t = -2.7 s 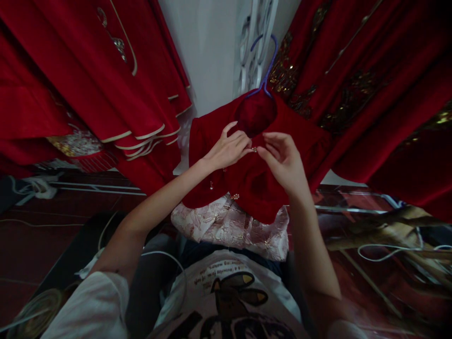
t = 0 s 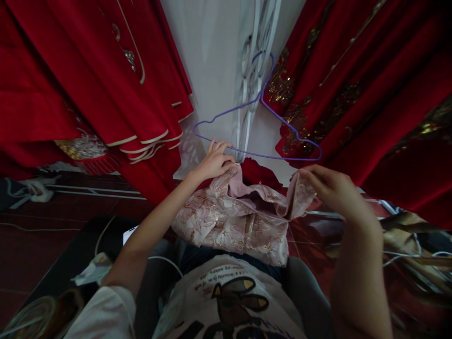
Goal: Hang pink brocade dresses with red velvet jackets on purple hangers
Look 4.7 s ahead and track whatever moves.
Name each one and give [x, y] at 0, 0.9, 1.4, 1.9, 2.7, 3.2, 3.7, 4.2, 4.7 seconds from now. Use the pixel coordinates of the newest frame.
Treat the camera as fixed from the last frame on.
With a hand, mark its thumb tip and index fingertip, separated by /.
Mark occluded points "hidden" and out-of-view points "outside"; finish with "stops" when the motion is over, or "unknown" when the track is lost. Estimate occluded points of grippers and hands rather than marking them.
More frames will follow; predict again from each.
red velvet jacket: [258, 174] [255, 174] [253, 170] [233, 174] [205, 179] [202, 181] [190, 170] [194, 165] [213, 157]
pink brocade dress: [237, 215] [238, 216] [244, 207] [242, 201] stops
purple hanger: [260, 102] [260, 102] [268, 100] [270, 99] [270, 98] [270, 97] [269, 98] [267, 98] [261, 99]
left hand: [235, 164]/[235, 164] [234, 166]/[232, 165] [231, 147]/[231, 150] [187, 143]/[189, 147] [184, 113]/[199, 124] [207, 175]/[204, 173] [197, 127]/[189, 130] [210, 116]/[204, 114] [229, 102]/[222, 108]
right hand: [302, 174]/[299, 176] [347, 151]/[346, 150] [312, 124]/[308, 129] [314, 123]/[315, 126] [305, 127]/[307, 141] [303, 126]/[306, 142] unknown

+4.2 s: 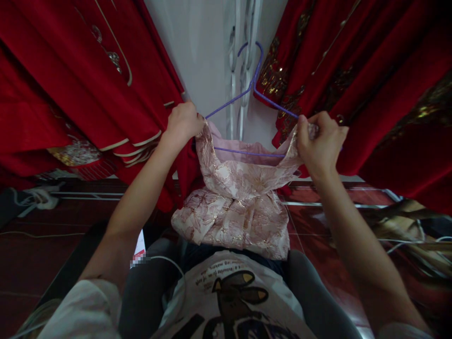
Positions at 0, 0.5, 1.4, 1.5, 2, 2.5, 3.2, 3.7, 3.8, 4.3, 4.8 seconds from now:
red velvet jacket: [185, 165] [203, 156] [202, 151] [208, 150] [238, 137] [247, 143] [246, 155] stops
pink brocade dress: [239, 196] [240, 197] [234, 226] stops
left hand: [201, 114]/[195, 113] [219, 98]/[212, 105] [217, 106]/[209, 117] [218, 107]/[210, 119] [223, 116]/[218, 121] [212, 132]/[210, 128] [235, 152]/[230, 142] [234, 156]/[231, 151] [233, 157]/[234, 153] [240, 156]/[236, 156] [240, 156]/[237, 157]
right hand: [302, 120]/[303, 128] [285, 123]/[290, 132] [236, 130]/[237, 125] unknown

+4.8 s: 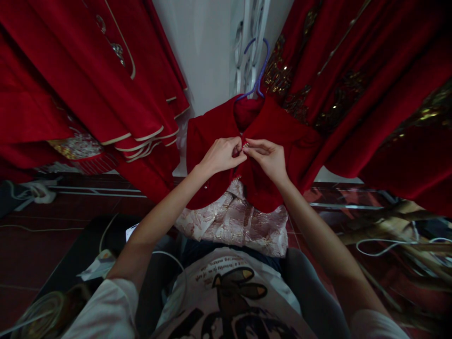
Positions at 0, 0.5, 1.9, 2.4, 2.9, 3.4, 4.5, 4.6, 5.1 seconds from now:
left hand: [243, 154]/[240, 154] [240, 147]/[243, 152] [215, 162]/[214, 158] [217, 162]/[216, 158] [215, 167]/[213, 161] [213, 188]/[212, 182] [225, 193]/[224, 189] [225, 192]/[224, 190] [223, 196]/[222, 191]
right hand: [245, 150]/[247, 142] [239, 166]/[247, 139] [220, 164]/[217, 157] [221, 160]/[218, 159] [225, 163]/[221, 159] [232, 188]/[235, 182] [230, 187]/[229, 182] [230, 187]/[229, 183] [227, 191]/[227, 185]

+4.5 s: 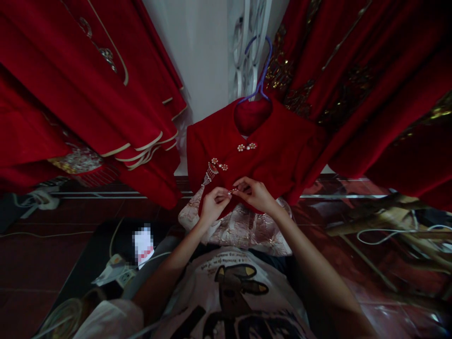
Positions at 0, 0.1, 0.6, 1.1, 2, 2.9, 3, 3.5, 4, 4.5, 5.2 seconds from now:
left hand: [230, 197]/[228, 194] [230, 197]/[228, 194] [228, 201]/[227, 196] [229, 200]/[228, 195] [229, 199]/[229, 194] [232, 199]/[232, 199] [232, 199]/[232, 199] [234, 200]/[231, 198] [230, 188]/[226, 180] [225, 168]/[225, 167] [255, 151]/[254, 147]
right hand: [234, 192]/[233, 187] [234, 192]/[234, 187] [232, 196]/[232, 190] [232, 195]/[231, 190] [246, 194]/[243, 189] [237, 199]/[235, 198] [237, 200]/[236, 198] [238, 200]/[237, 196] [242, 202]/[242, 197] [246, 200]/[246, 197] [252, 200]/[252, 197]

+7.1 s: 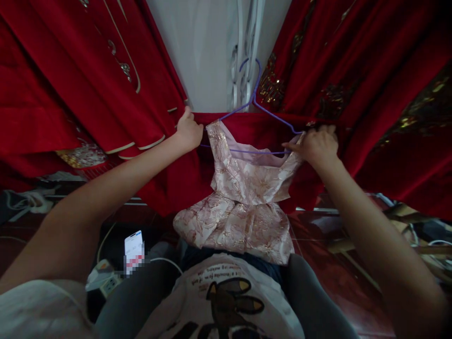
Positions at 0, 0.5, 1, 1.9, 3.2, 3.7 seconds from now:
red velvet jacket: [258, 134] [204, 179] [204, 179] [207, 181] [224, 157] [202, 183]
pink brocade dress: [240, 202] [240, 200] [239, 201] [238, 211] [239, 206] [237, 202]
left hand: [211, 133]/[202, 133] [217, 127]/[213, 126] [193, 138]/[193, 143] [226, 158]/[224, 160] [230, 164]/[229, 166] [188, 144]/[189, 154]
right hand: [285, 141]/[308, 138] [307, 137]/[302, 138] [324, 142]/[318, 139] [321, 162]/[319, 160] [302, 125]/[297, 124] [300, 129]/[298, 128]

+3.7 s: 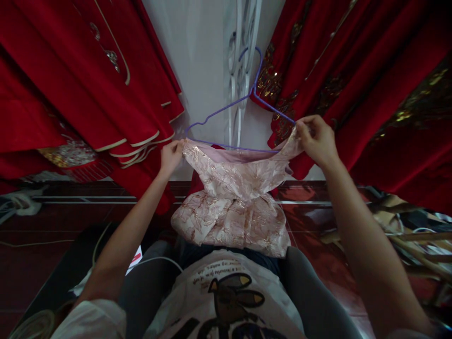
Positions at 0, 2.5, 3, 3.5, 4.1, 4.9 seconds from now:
red velvet jacket: [199, 181] hidden [194, 171] [182, 163] [208, 151] [209, 148]
right hand: [299, 124]/[297, 123] [284, 121]/[283, 126] [290, 117]/[284, 126] [284, 120]/[280, 127] [260, 121]/[260, 132] [243, 134]/[246, 126]

